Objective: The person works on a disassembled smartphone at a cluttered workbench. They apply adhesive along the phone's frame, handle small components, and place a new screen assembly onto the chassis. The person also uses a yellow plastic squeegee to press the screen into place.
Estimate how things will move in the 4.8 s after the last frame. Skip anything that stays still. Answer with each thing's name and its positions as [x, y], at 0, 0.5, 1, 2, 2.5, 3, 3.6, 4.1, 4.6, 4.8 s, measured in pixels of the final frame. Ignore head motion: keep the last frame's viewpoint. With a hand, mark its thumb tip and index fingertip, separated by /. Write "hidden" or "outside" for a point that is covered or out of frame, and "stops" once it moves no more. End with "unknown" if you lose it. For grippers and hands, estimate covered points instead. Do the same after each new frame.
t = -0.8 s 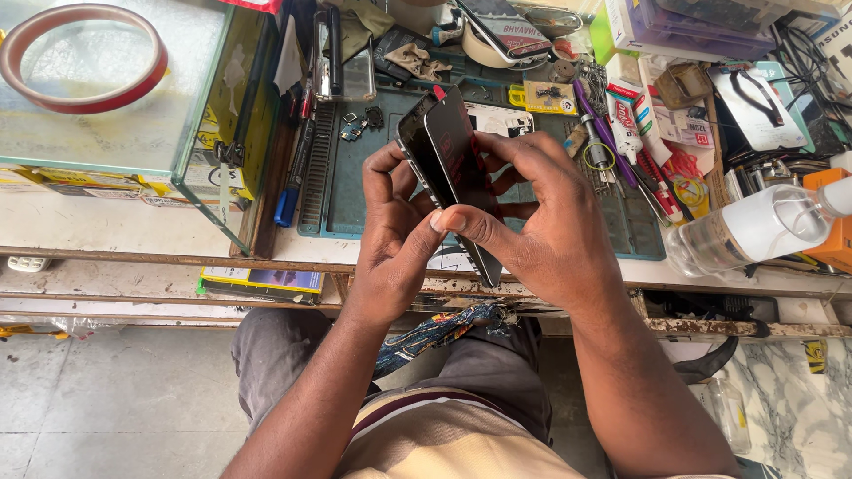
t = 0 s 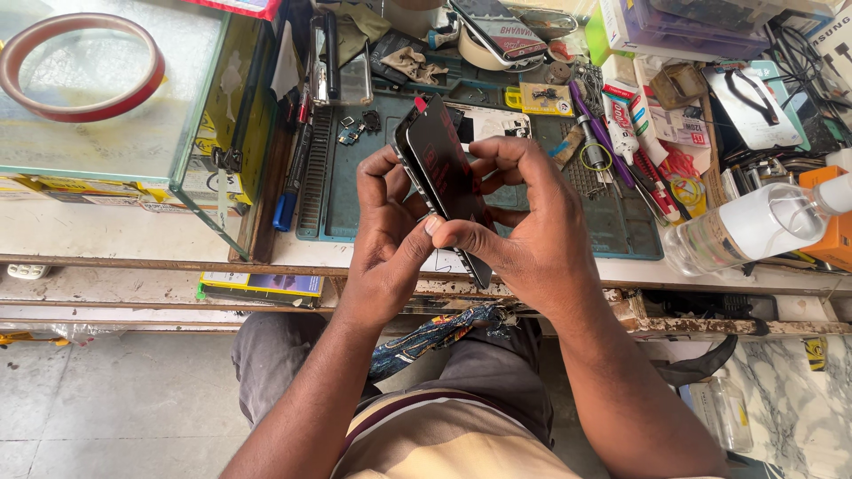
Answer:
smartphone chassis with black Delta Edge screen: [445, 186] [443, 191] [444, 198] [448, 206] [448, 211] [439, 201] [430, 188] [432, 187] [410, 177] [398, 172]
left hand: [443, 222]/[407, 148] [444, 232]/[411, 153] [442, 242]/[413, 158] [444, 244]/[423, 163] [440, 235]/[413, 159] [419, 211]/[400, 148] [396, 178]/[397, 138] [394, 176]/[401, 142] [366, 168]/[377, 129] [354, 164]/[364, 123]
right hand: [436, 241]/[478, 151] [439, 250]/[468, 171] [434, 258]/[465, 178] [436, 271]/[468, 185] [451, 256]/[465, 181] [494, 246]/[469, 183] [475, 254]/[490, 234] [473, 251]/[487, 236] [489, 245]/[523, 196] [514, 219]/[528, 187]

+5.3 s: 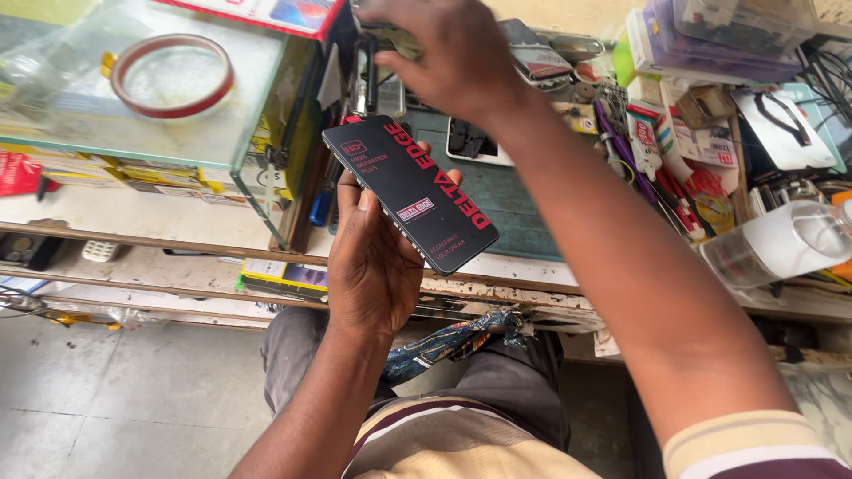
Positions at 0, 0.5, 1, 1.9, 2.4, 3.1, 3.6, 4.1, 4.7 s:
smartphone chassis with black Delta Edge screen: [410, 193] [408, 201] [440, 193] [484, 172] [553, 148] [516, 209] [510, 211] [509, 208] [506, 205]
flat red and white Combo box: [256, 11] [432, 149] [516, 214] [515, 223] [515, 223] [503, 216] stops
left hand: [362, 191]/[373, 145] [365, 197]/[372, 147] [402, 193]/[404, 144] [478, 167]/[450, 136] [503, 146]/[504, 124] [456, 231]/[439, 174] [457, 230]/[445, 176] [459, 227]/[449, 178] [463, 228]/[452, 183]
right hand: [381, 64]/[369, 15] [526, 24]/[561, 6] [567, 230]/[567, 202] [534, 239]/[546, 223] [587, 219]/[593, 208] [586, 226]/[581, 223] [574, 224]/[566, 227] [584, 224]/[576, 229] [567, 226]/[567, 218]

